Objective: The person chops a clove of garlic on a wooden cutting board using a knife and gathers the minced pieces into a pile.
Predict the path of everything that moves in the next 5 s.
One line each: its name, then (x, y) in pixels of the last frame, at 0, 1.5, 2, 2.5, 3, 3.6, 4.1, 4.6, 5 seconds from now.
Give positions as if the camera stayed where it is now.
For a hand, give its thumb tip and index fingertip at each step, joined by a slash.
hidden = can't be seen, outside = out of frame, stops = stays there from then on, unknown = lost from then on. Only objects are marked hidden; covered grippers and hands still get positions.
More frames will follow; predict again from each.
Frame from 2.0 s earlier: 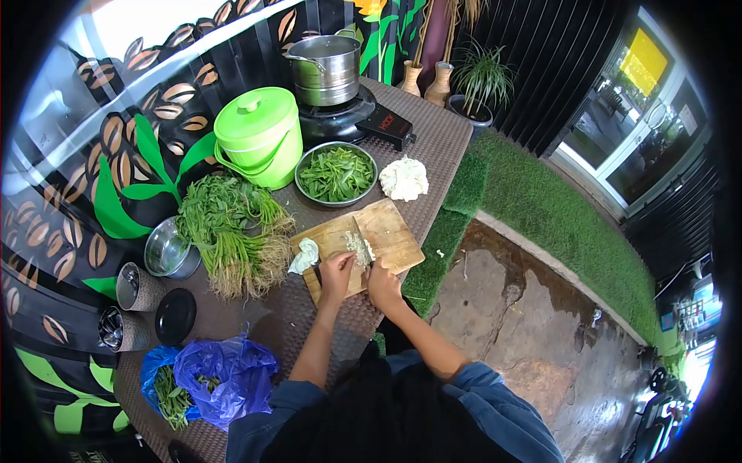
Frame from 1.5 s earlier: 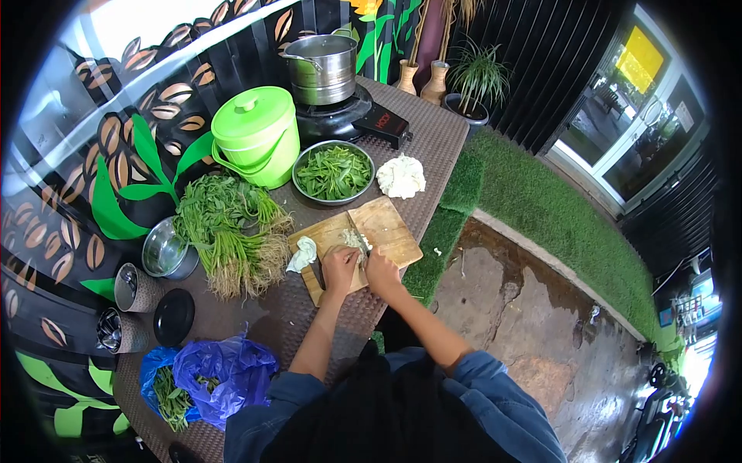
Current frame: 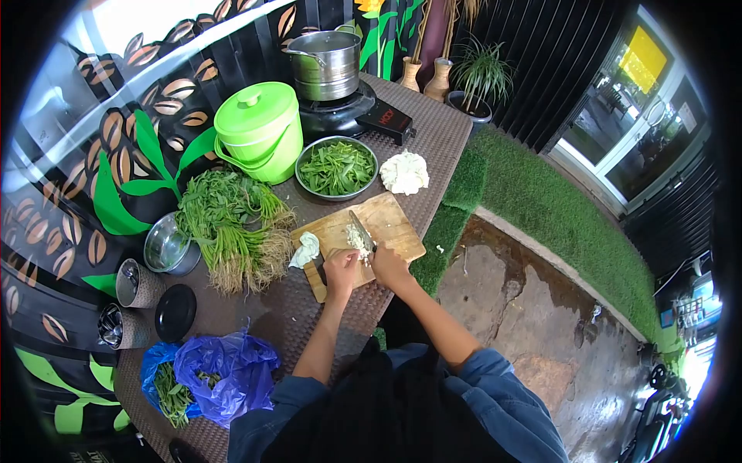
right hand: (371, 254)/(382, 251) (369, 266)/(381, 262) (377, 261)/(387, 260) (368, 257)/(382, 255) (366, 254)/(379, 250) (364, 267)/(377, 265) stops

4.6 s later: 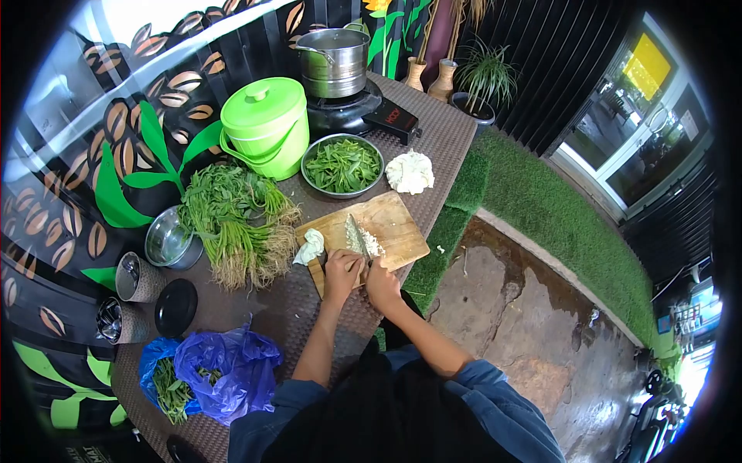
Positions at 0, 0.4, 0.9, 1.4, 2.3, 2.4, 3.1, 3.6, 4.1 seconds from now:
kitchen knife with black handle: (361, 241) (359, 240) (361, 242) (379, 239) (360, 238) (361, 239) (359, 243) (385, 225) (383, 240)
left hand: (360, 258)/(361, 254) (362, 256)/(361, 253) (361, 258)/(360, 254) (360, 256)/(354, 246) (360, 256)/(356, 247) (359, 257)/(356, 248) (346, 252)/(344, 245) (355, 254)/(354, 247) (355, 254)/(353, 248)
right hand: (367, 264)/(380, 263) (366, 262)/(380, 259) (364, 262)/(378, 260) (383, 258)/(394, 258) (365, 261)/(379, 258) (366, 263)/(378, 259) (364, 266)/(377, 264) (396, 234)/(402, 236) (403, 242)/(407, 231)

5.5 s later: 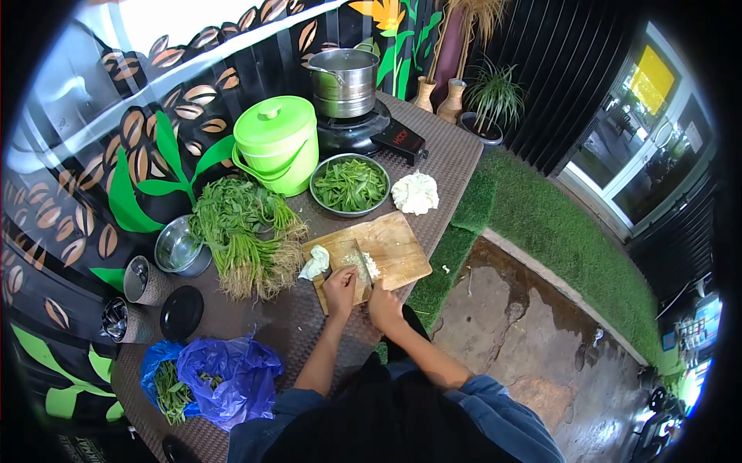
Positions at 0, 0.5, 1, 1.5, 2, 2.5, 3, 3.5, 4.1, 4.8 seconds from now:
kitchen knife with black handle: (364, 266) (362, 259) (361, 256) (363, 261) (361, 264) (357, 262) (358, 258) (372, 260) (380, 268) (396, 278)
left hand: (355, 272)/(355, 264) (355, 271)/(354, 266) (355, 272)/(357, 267) (354, 275)/(352, 269) (357, 278)/(356, 274) (359, 276)/(359, 272) (358, 277)/(357, 273) (362, 274)/(360, 269) (385, 266)/(358, 245) (369, 245)/(361, 242)
right hand: (368, 285)/(380, 283) (365, 277)/(377, 279) (370, 276)/(380, 273) (372, 281)/(380, 274) (365, 281)/(378, 281) (363, 283)/(376, 281) (366, 278)/(377, 278) (387, 267)/(388, 283) (400, 278)/(397, 293) (411, 290)/(413, 301)

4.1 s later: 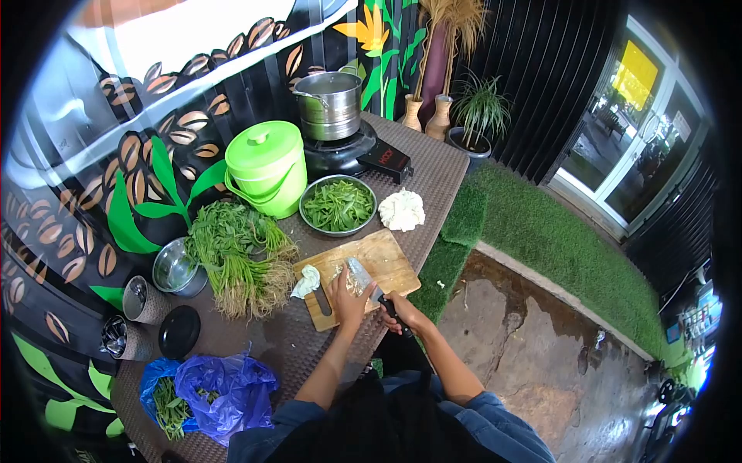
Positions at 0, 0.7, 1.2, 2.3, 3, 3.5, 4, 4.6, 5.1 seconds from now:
kitchen knife with black handle: (368, 284) (383, 293) (382, 292) (382, 285) (382, 292) (393, 294) (396, 291) (401, 294) (396, 297)
left hand: (373, 282)/(345, 263) (357, 263)/(350, 260) (360, 272)/(357, 273) (394, 287)/(354, 255) (383, 279)/(350, 248) (368, 265)/(348, 248) (363, 265)/(356, 263) (368, 263)/(359, 260) (371, 260)/(367, 259)
right hand: (387, 293)/(385, 308) (397, 303)/(400, 315) (395, 305)/(397, 318) (393, 306)/(403, 297) (398, 310)/(408, 304) (410, 312)/(419, 306) (413, 312)/(422, 305) (415, 316)/(426, 311) (413, 319)/(424, 314)

